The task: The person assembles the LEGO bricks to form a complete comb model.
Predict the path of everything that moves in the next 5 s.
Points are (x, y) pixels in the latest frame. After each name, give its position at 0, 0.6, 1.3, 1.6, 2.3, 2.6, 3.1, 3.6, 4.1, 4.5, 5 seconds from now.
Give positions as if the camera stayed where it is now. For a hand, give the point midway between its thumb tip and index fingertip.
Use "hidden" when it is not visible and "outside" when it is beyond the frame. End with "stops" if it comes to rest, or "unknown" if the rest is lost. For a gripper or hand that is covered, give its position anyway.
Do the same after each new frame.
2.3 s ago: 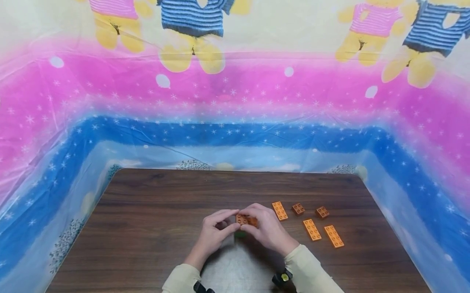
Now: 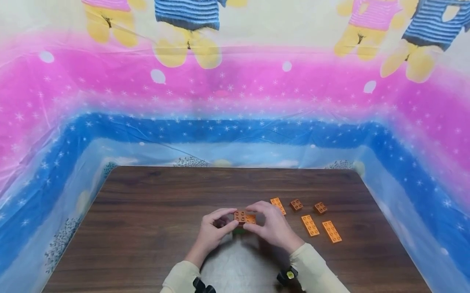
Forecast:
right hand: (239, 214) (248, 207) (263, 201) (266, 202) (268, 204) (267, 204) stops

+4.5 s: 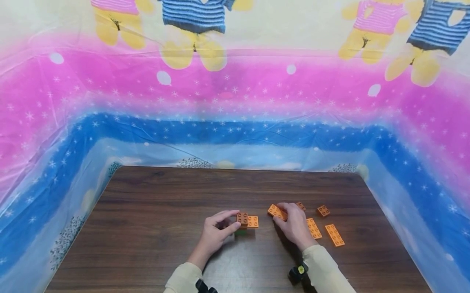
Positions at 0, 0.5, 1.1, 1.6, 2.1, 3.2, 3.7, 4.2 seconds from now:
orange 2x4 LEGO plate: (278, 212) (276, 209) (267, 208) (259, 210) (255, 213) (249, 215) stops
right hand: (269, 208) (267, 207) (259, 206) (251, 207) (247, 209) (243, 211) stops

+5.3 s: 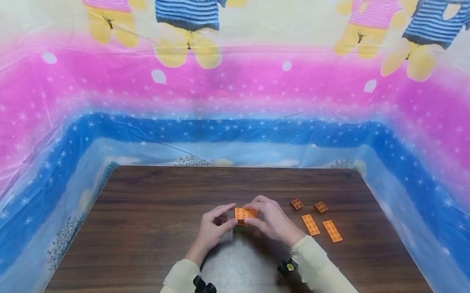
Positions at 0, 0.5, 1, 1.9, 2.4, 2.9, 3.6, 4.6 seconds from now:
right hand: (238, 211) (238, 211) (239, 211) (238, 211) (239, 211) (240, 210) (268, 198) (287, 199)

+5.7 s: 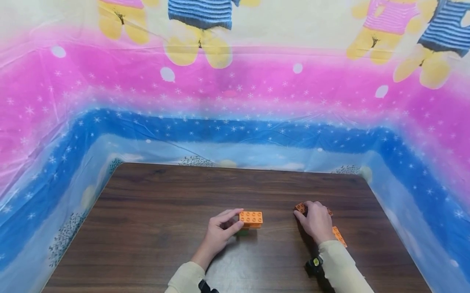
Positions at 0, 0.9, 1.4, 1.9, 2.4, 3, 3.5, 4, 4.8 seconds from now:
brown 2x2 LEGO brick: (301, 209) (297, 206) (291, 203) (285, 203) (279, 203) (272, 204) (264, 205) (255, 210) (249, 213)
right hand: (292, 205) (288, 200) (282, 200) (275, 200) (270, 201) (263, 201) (255, 202) (247, 206) (242, 209)

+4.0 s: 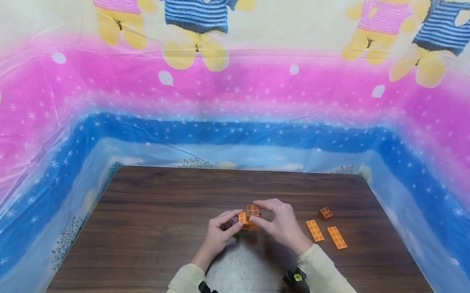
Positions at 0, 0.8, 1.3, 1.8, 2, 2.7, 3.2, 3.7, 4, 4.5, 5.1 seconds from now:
right hand: (246, 207) (241, 210) stops

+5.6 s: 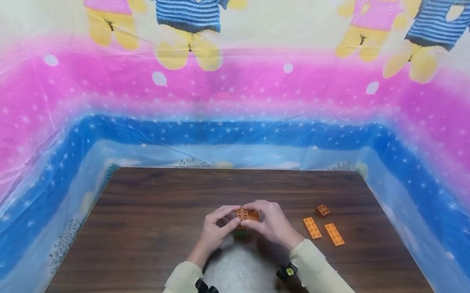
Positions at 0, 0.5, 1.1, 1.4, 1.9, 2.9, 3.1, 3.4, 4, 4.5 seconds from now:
orange 2x4 LEGO plate: (313, 228) (313, 228) (313, 228) (313, 228) (313, 228) (311, 228) (311, 227) (310, 227) (308, 224) (304, 219)
right hand: (236, 212) (238, 212) (261, 207) (274, 209) (294, 217) (303, 226) (303, 226) (302, 225) (300, 221) (297, 216)

